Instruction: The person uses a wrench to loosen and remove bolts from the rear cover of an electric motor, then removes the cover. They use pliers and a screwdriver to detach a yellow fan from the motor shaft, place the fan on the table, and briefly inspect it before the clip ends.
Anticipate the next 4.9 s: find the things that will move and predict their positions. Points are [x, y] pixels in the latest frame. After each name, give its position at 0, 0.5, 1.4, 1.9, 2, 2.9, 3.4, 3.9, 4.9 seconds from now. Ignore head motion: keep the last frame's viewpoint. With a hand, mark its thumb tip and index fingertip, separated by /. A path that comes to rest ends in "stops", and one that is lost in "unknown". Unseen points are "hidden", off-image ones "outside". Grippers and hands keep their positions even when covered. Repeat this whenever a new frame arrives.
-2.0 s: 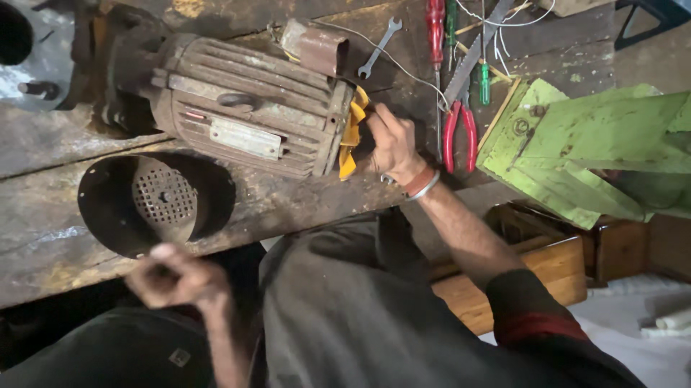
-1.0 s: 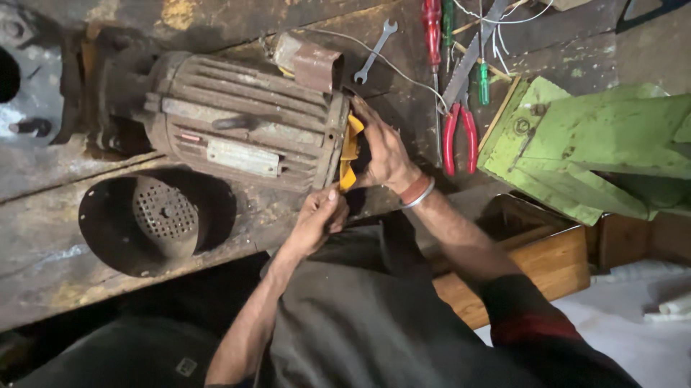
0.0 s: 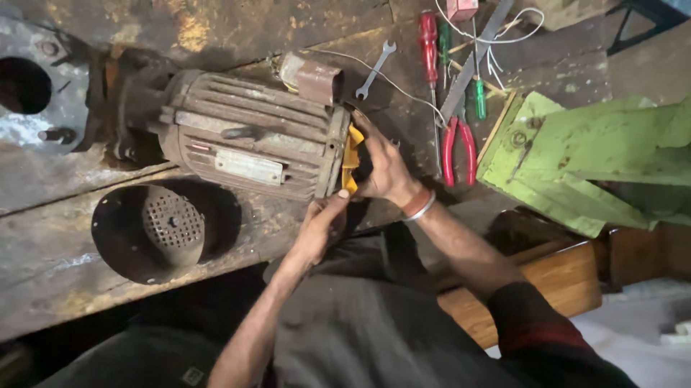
red-handled pliers: [459, 138] [459, 138] [459, 138] [459, 138] [459, 138] [459, 138] [457, 138] [449, 155] [385, 220]
left hand: [341, 192]/[347, 213] [349, 192]/[350, 207] [337, 192]/[340, 213] [340, 193]/[340, 216] [341, 194]/[347, 210] [339, 196]/[345, 208] [348, 207]/[325, 201] [347, 199]/[327, 154] [334, 204]/[339, 170]
right hand: [336, 189]/[360, 114] [341, 196]/[354, 122] [336, 182]/[359, 120] [341, 189]/[356, 116] [340, 198]/[355, 116] [340, 200]/[353, 121] [442, 178]/[458, 153] [441, 190]/[443, 179] [402, 256]/[390, 219]

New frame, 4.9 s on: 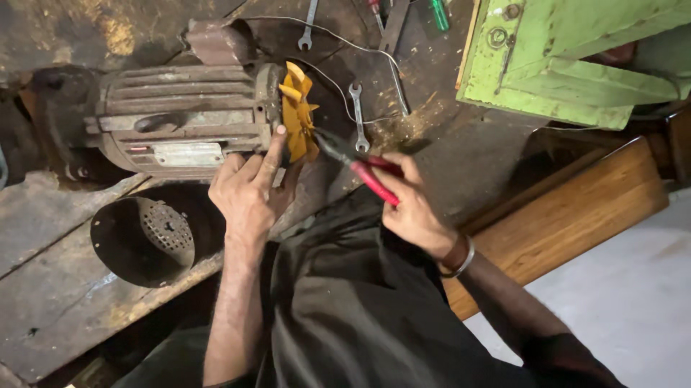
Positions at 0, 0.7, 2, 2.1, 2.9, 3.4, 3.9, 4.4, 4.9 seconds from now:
yellow plastic fan: [299, 113] [297, 111] [295, 109] [295, 109] [293, 106] [294, 105] [297, 108] [297, 106] [291, 87]
red-handled pliers: [362, 167] [362, 150] [368, 148] [368, 145] [369, 140] [376, 138] [372, 179] [347, 177] [381, 22]
left hand: [298, 163]/[282, 126] [297, 161]/[281, 127] [294, 163]/[280, 124] [293, 168]/[280, 124] [290, 161]/[279, 122] [294, 159]/[278, 119] [304, 157]/[276, 125] [313, 150]/[289, 118] [305, 128]/[288, 119]
right hand: [391, 200]/[365, 164] [400, 168]/[378, 148] [414, 175]/[380, 171] [412, 174]/[383, 171] [413, 160]/[391, 169] [420, 158]/[394, 158] [387, 201]/[374, 169] [337, 175]/[338, 164] outside

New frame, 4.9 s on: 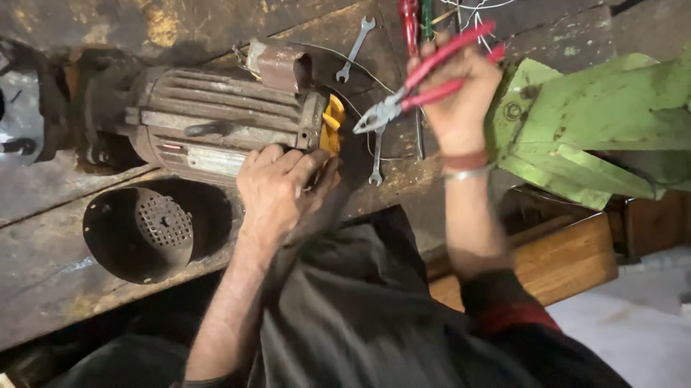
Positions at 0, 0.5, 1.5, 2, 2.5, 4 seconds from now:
rusty electric motor: [225, 125] [218, 106] [222, 156] [234, 163] [238, 175] [223, 155]
yellow plastic fan: [331, 126] [330, 115] [312, 220] [300, 235] [304, 240] [263, 235]
red-handled pliers: [421, 86] [365, 57] [381, 179] [380, 182] [380, 187] [332, 240]
left hand: [336, 166]/[324, 155] [328, 144]/[322, 150] [281, 235]/[259, 260] [256, 229]/[255, 243] [257, 248]/[255, 268] [199, 240]/[206, 238]
right hand: [455, 55]/[444, 45] [381, 22]/[376, 9] [403, 165]/[397, 144] [411, 170]/[383, 158] [410, 150]/[388, 162] [364, 239]/[323, 252]

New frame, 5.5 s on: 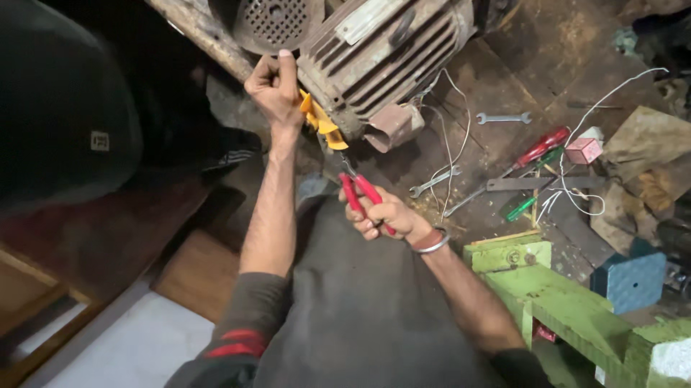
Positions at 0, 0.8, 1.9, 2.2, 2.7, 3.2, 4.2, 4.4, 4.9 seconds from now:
red-handled pliers: [357, 188] [360, 181] [364, 182] [365, 184] [364, 182] [367, 182] [371, 180] [372, 187] [369, 180]
left hand: [284, 51]/[286, 81] [288, 51]/[288, 85] [290, 50]/[294, 84] [293, 55]/[290, 88] [292, 54]/[295, 85] [289, 56]/[291, 87] [292, 56]/[294, 91] [293, 58]/[297, 90] [293, 64]/[295, 92]
right hand: [366, 218]/[344, 195] [363, 211]/[356, 191] [373, 208]/[356, 187] [374, 209]/[358, 188] [372, 212]/[357, 191] [375, 206]/[362, 189] [381, 206]/[366, 188] [386, 213]/[365, 196] [377, 206]/[359, 188]

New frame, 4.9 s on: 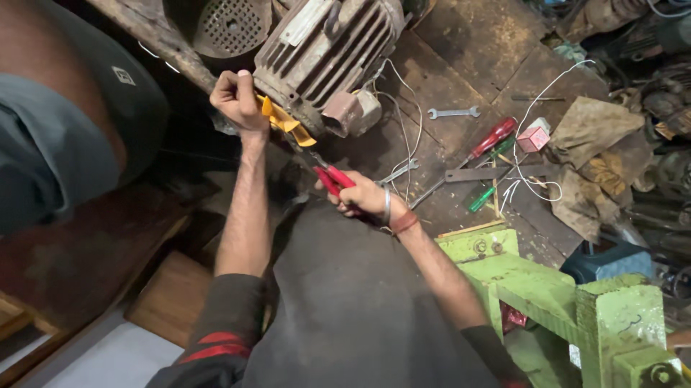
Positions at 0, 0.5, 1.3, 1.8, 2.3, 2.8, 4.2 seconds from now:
rusty electric motor: [329, 48] [327, 53] [324, 48] [326, 54] [322, 62] stops
yellow plastic fan: [286, 122] [285, 121] [281, 127] [281, 128] [282, 130] [282, 129] [283, 138]
left hand: [240, 61]/[245, 89] [240, 59]/[242, 90] [239, 68]/[244, 96] [238, 69]/[243, 97] [237, 70]/[240, 99] [237, 72]/[240, 99] [242, 87]/[248, 85]
right hand: [339, 200]/[320, 185] [345, 202]/[327, 189] [338, 197]/[331, 186] [341, 205]/[330, 194] stops

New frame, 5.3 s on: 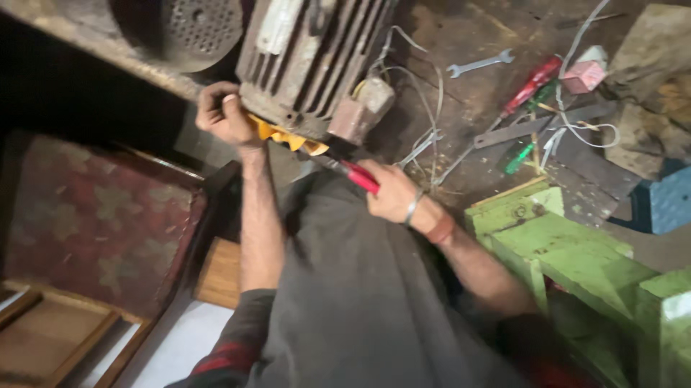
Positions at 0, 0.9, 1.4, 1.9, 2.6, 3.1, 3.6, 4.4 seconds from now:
rusty electric motor: [313, 54] [286, 26] [291, 26] [318, 45] hidden hidden hidden hidden
yellow plastic fan: [287, 138] [256, 133] [262, 134] [332, 143] [377, 112] hidden hidden hidden
red-handled pliers: [354, 174] [337, 184] [390, 236] [406, 257] [456, 338] [528, 309] [638, 284] outside
left hand: [231, 95]/[237, 91] [208, 99]/[215, 81] [251, 106]/[226, 78] [284, 135]/[285, 127] [379, 259]/[365, 251] [518, 333]/[501, 322] outside [554, 50]/[520, 66]
right hand: [368, 191]/[356, 171] [348, 214]/[341, 197] [381, 262]/[380, 245] [404, 285]/[405, 257] [451, 350]/[461, 332] [519, 322]/[522, 311] [623, 280]/[617, 276] outside

